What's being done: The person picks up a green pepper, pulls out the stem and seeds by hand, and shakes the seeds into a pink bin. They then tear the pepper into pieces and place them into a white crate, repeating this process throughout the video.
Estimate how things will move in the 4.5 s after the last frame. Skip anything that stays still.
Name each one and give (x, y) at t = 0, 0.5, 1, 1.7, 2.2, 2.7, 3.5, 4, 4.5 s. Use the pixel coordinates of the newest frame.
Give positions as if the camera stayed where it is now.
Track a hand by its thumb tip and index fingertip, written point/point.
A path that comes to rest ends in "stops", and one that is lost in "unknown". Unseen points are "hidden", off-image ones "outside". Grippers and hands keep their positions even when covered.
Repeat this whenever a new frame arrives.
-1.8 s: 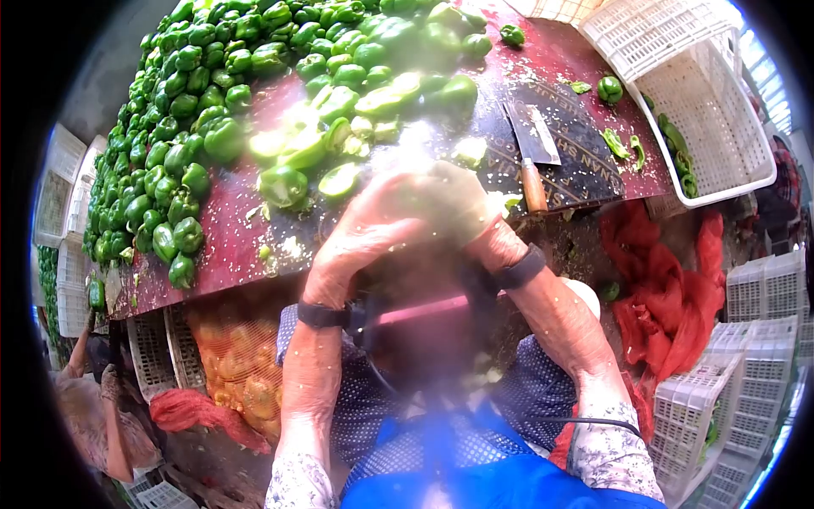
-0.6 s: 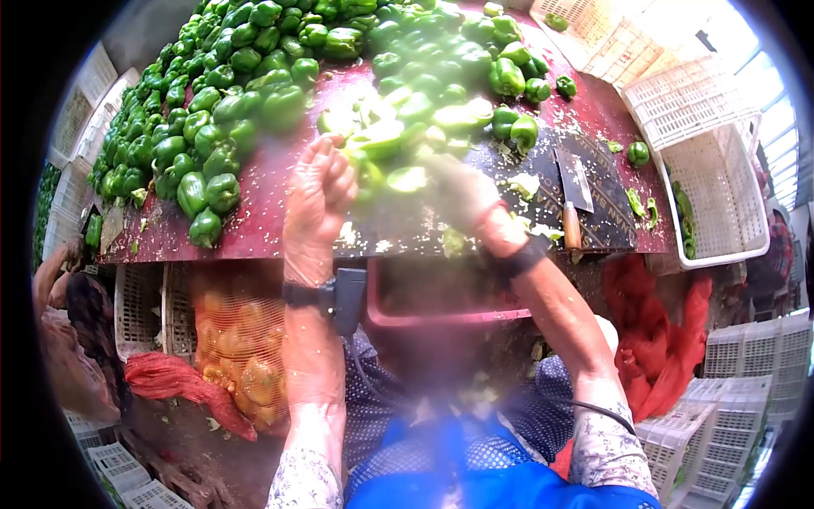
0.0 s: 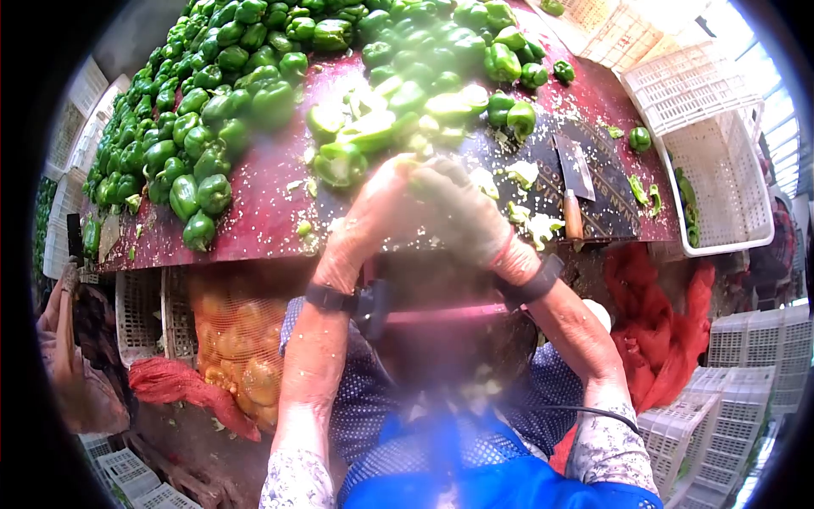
green pepper half: (407, 172) (467, 226) (458, 215) (393, 208) (331, 168) (420, 199) (545, 252) hidden hidden
green pepper half: (426, 185) (461, 239) (455, 223) hidden hidden (520, 245) (546, 221) hidden hidden
left hand: (401, 158)/(421, 159) (470, 194)/(474, 199) (448, 204)/(454, 206) (396, 207)/(393, 202) (275, 156)/(320, 154) (387, 190)/(380, 192) (511, 252)/(520, 254) (493, 226)/(494, 225) (468, 180)/(474, 186)
right hand: (429, 210)/(417, 183) (456, 237)/(457, 204) (446, 244)/(444, 216) (470, 275)/(476, 255) (453, 316)/(456, 312) (506, 237)/(468, 222) (570, 246)/(567, 221) (729, 412)/(729, 403) (539, 116)/(555, 78)

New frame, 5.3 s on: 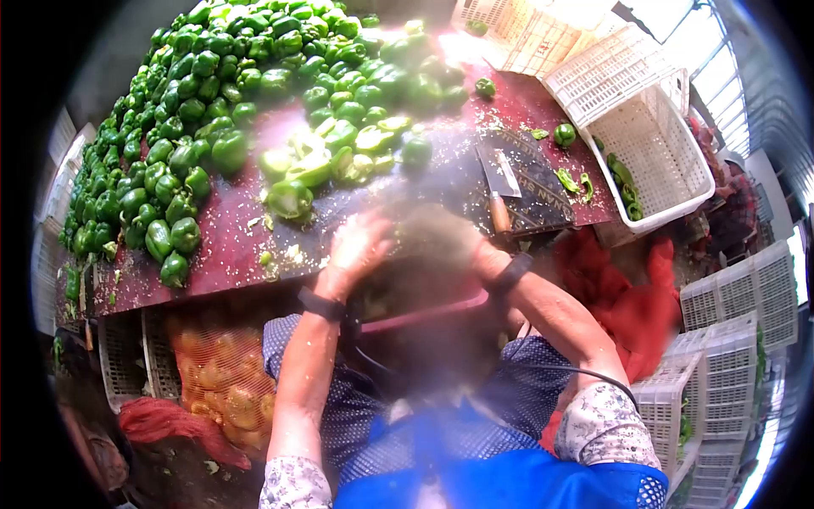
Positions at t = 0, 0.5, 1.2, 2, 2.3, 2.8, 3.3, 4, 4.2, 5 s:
large green pepper half: (410, 233) (414, 190) (411, 212) (393, 210) (395, 212) (388, 227) (405, 250) (398, 231) (398, 215) (401, 225)
left hand: (383, 241)/(385, 223) (413, 187)/(425, 188) (402, 203)/(413, 194) (391, 194)/(399, 185) (400, 210)/(403, 193) (370, 197)/(399, 194) (390, 216)/(413, 221) (391, 204)/(411, 202) (397, 198)/(406, 196) (402, 213)/(408, 203)
right hand: (423, 246)/(405, 225) (435, 208)/(440, 177) (421, 235)/(411, 213) (394, 236)/(396, 222) (395, 238)/(396, 224) (411, 217)/(410, 187) (422, 212)/(419, 204) (445, 200)/(440, 192) (404, 241)/(409, 234) (406, 218)/(401, 224)

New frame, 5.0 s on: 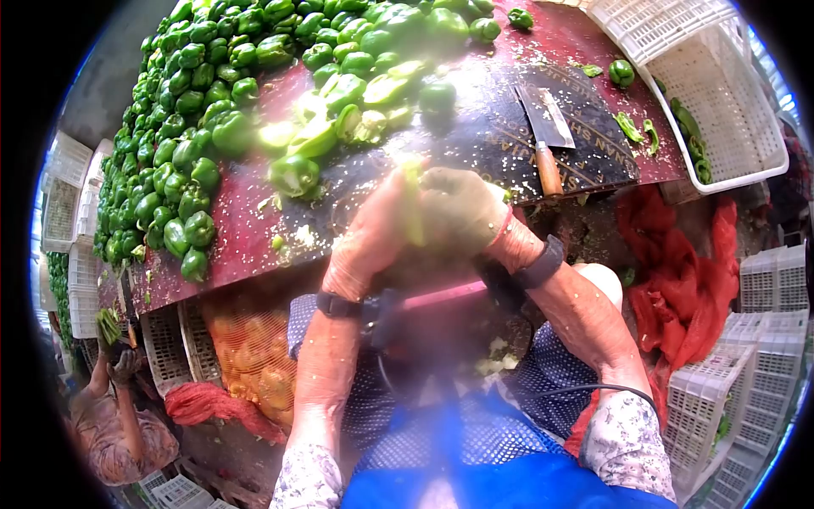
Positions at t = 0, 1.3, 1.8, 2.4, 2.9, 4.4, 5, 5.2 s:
large green pepper half: (411, 201) (687, 218) hidden hidden hidden hidden hidden hidden
small whole green pepper: (438, 97) (438, 97) (438, 97) (441, 95) (443, 94) (485, 123) stops
hollow green pepper half: hidden hidden hidden hidden hidden (391, 192) (347, 194) (385, 193)
left hand: (410, 186)/(422, 169) (400, 179)/(410, 138) (383, 174)/(392, 147) (358, 162)/(372, 136) (352, 162)/(367, 140) (373, 171)/(397, 146) (304, 160)/(351, 141) (366, 165)/(386, 147)
right hand: (413, 193)/(411, 199) (702, 219)/(694, 203) (746, 166)/(742, 153) (407, 90)/(409, 77) (387, 107)/(389, 91) (388, 200)/(373, 181) (433, 176)/(430, 149) (386, 205)/(391, 193)

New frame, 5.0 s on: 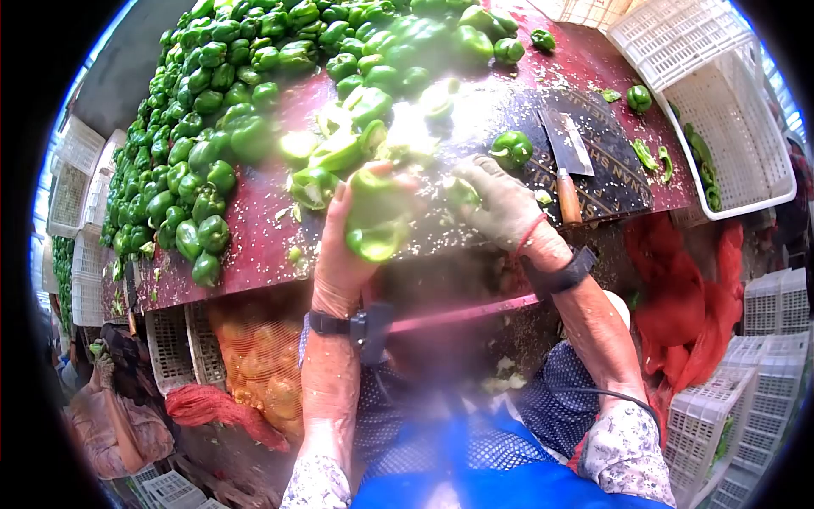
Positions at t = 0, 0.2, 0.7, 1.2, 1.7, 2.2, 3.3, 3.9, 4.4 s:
hollow green pepper half: (378, 216) (415, 217) (357, 197) (320, 184) (305, 180) (288, 187) (385, 194) (378, 201) (372, 195)
green pepper piece: hidden hidden hidden hidden hidden (380, 133) (420, 212) (413, 213) (399, 203)
left hand: (336, 179)/(383, 161) (400, 189)/(417, 170) (340, 177)/(342, 151) (285, 164)/(306, 140) (272, 165)/(288, 137) (272, 176)/(278, 156) (383, 185)/(412, 174) (372, 188)/(408, 168) (365, 187)/(378, 166)
right hand: (460, 201)/(458, 174) (414, 229)/(419, 217) (456, 184)/(453, 169) (396, 156)/(394, 139) (420, 99)/(423, 82) (382, 133)/(373, 120) (424, 240)/(399, 208) (406, 236)/(400, 210) (413, 218)/(414, 191)

